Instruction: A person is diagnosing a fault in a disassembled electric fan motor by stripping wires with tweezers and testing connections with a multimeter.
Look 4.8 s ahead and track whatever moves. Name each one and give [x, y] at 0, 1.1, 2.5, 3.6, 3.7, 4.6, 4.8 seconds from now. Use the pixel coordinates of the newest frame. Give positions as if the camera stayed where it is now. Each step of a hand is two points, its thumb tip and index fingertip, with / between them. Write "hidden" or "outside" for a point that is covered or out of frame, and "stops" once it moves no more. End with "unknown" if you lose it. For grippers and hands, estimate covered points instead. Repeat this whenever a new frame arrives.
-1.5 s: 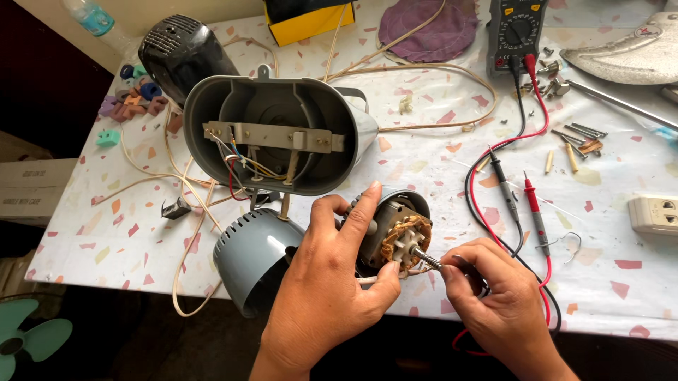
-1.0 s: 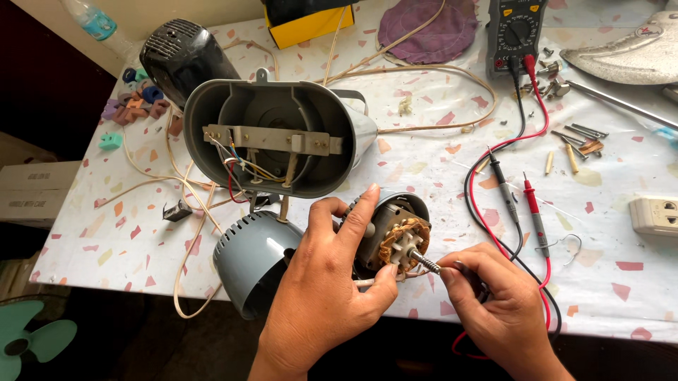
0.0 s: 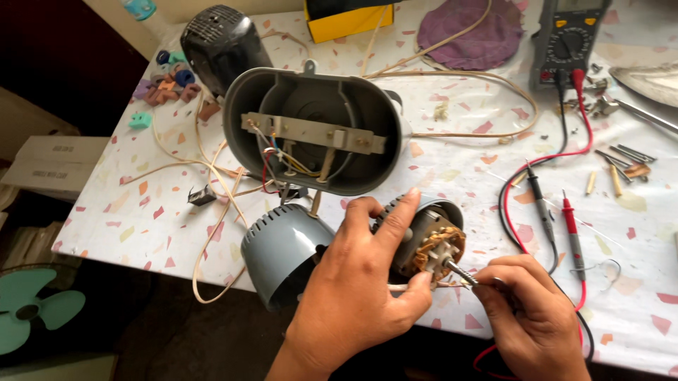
fan motor with copper windings: [429, 241] [404, 238] [451, 241] [444, 246] [441, 248] [446, 257] [447, 260]
metal tweezers: [506, 292] [506, 289] [511, 321] [511, 315] [515, 316] [525, 300] [530, 288]
cream insulation sleeve: hidden hidden [460, 298] [469, 291] [472, 290] [478, 276] [480, 270]
left hand: [426, 279]/[413, 191] [410, 281]/[397, 191] [426, 282]/[430, 197] [431, 281]/[431, 196] [429, 283]/[428, 198] [433, 286]/[461, 269] [484, 338]/[460, 270]
right hand: [479, 286]/[477, 284] [480, 286]/[476, 278] [487, 310]/[482, 305] [484, 307]/[481, 306] [487, 306]/[481, 305] [498, 286]/[488, 302] [503, 277]/[491, 294]

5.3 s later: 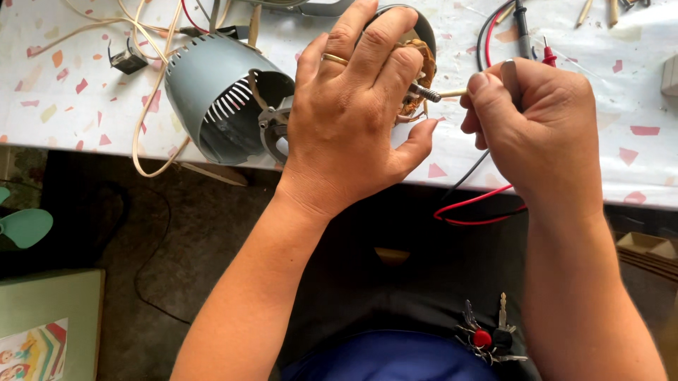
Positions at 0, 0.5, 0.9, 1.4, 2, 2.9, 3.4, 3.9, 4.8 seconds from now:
fan motor with copper windings: [405, 61] [404, 59] [398, 51] [395, 47] [416, 44] [404, 43] [373, 44] [371, 44] [397, 45]
metal tweezers: [511, 80] [518, 84] [521, 97] [511, 111] [513, 89] [511, 136] [490, 122] [488, 125] [486, 128]
cream insulation sleeve: [453, 94] [458, 99] [459, 100] [475, 110] [471, 107] [466, 101] stops
left hand: [435, 126]/[417, 71] [418, 124]/[415, 70] [425, 124]/[412, 62] [419, 126]/[417, 66] [431, 103]/[426, 60] [416, 119]/[415, 57] [381, 111]/[398, 54] [380, 110]/[397, 55] [396, 114]/[410, 60]
right hand: [479, 77]/[475, 118] [487, 83]/[482, 124] [484, 87]/[474, 117] [464, 118]/[465, 97] [474, 77]/[471, 79] [465, 143]/[494, 118] [453, 122]/[479, 110] [451, 126]/[475, 117] [455, 133]/[472, 119]

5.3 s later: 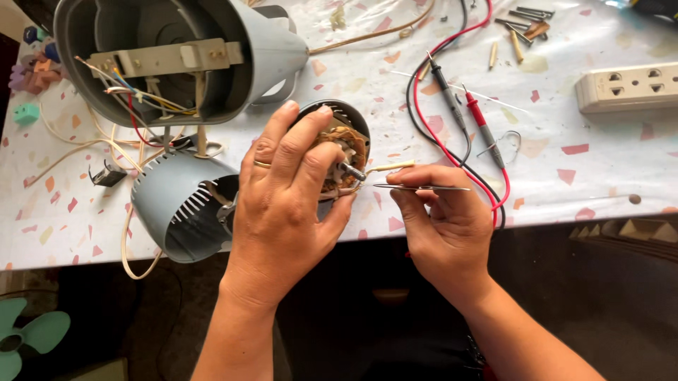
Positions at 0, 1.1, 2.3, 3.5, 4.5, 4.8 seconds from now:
fan motor with copper windings: [335, 146] [333, 142] [273, 133] [279, 132] [309, 133] [314, 137]
metal tweezers: [422, 187] [430, 192] [429, 185] [439, 187] [428, 207] [394, 202]
left hand: [349, 188]/[339, 155] [348, 189]/[339, 154] [297, 164]/[309, 140] [299, 162]/[315, 149] [329, 183]/[329, 142] [343, 190]/[330, 147]
right hand: [399, 191]/[408, 182] [404, 199]/[414, 186] [399, 188]/[416, 174] [406, 193]/[419, 180] [410, 206]/[392, 202] [370, 200]/[375, 178]

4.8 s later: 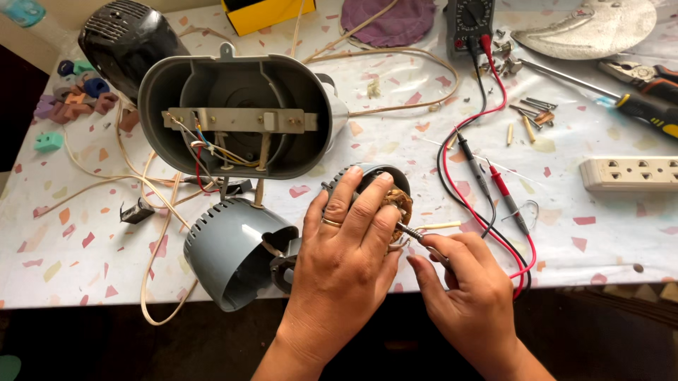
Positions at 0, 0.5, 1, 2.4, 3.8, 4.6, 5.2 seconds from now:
fan motor with copper windings: [379, 199] [378, 199] [359, 198] [350, 197] [401, 206] [407, 217] [400, 205]
metal tweezers: [443, 261] [445, 264] [442, 261] [423, 276] [473, 240] [488, 266] [492, 262]
cream insulation sleeve: [442, 225] [442, 225] [442, 225] [442, 225] [437, 231] [453, 250] [441, 242]
left hand: [401, 248]/[398, 211] [397, 244]/[397, 214] [383, 237]/[387, 208] [372, 235]/[380, 210] [402, 244]/[423, 222] [437, 260]/[440, 247] [409, 249]/[417, 246]
right hand: [418, 257]/[424, 237] [420, 256]/[419, 250] [422, 254]/[418, 242] [401, 257]/[402, 255] [444, 239]/[438, 224] [452, 255]/[445, 243] [449, 250]/[444, 238]

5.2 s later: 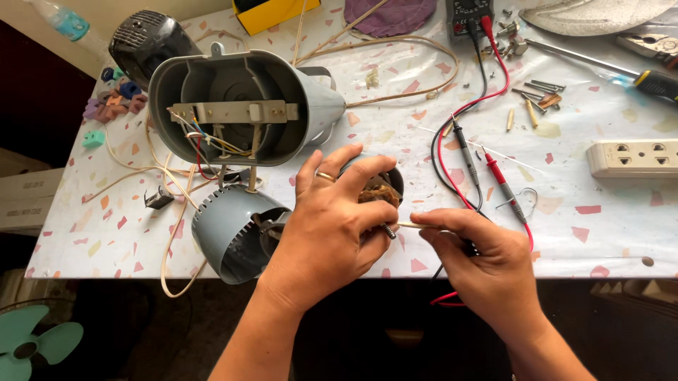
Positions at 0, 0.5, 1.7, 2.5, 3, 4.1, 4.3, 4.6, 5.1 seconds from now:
fan motor with copper windings: [374, 188] [373, 186] [369, 194] [364, 184] [364, 184] [363, 208] [364, 203] stops
metal tweezers: [466, 246] [494, 237] [452, 241] [422, 291] [441, 269] [434, 245] [438, 245] [437, 236] [442, 231]
cream insulation sleeve: [420, 225] [453, 220] [446, 212] stops
left hand: [383, 231]/[390, 228] [379, 222]/[388, 220] [360, 238]/[383, 219] [362, 225]/[379, 202] [355, 221]/[391, 191] [368, 213]/[375, 210] [366, 204]/[374, 191] stops
right hand: [425, 234]/[419, 221] [457, 226]/[451, 214] [427, 241]/[423, 237] [436, 273]/[412, 268] [424, 248]/[416, 241] [413, 242]/[407, 235] [414, 240]/[405, 231] [413, 235]/[412, 237] [424, 229]/[417, 232]

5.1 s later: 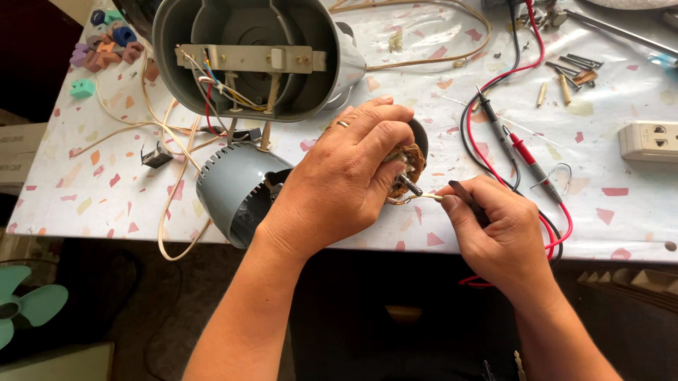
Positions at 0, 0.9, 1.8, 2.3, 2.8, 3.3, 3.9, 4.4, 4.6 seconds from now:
fan motor with copper windings: [400, 159] [435, 155] [393, 169] [375, 171] [369, 167] [373, 171] [382, 167] stops
metal tweezers: [468, 201] [507, 207] [437, 239] [445, 243] [437, 249] [397, 270] [440, 257] [420, 244] [422, 247]
left hand: [404, 159]/[410, 147] [416, 141]/[428, 133] [387, 150]/[407, 136] [380, 156]/[397, 142] [377, 155]/[391, 150] [377, 157]/[393, 146] [382, 157]/[399, 145] stops
right hand: [448, 199]/[440, 202] [474, 194]/[470, 178] [419, 213]/[415, 200] [418, 217]/[414, 213] [414, 220]/[408, 214] [389, 234]/[391, 220] [426, 213]/[430, 211] [416, 209]/[416, 207] [423, 210]/[420, 209]

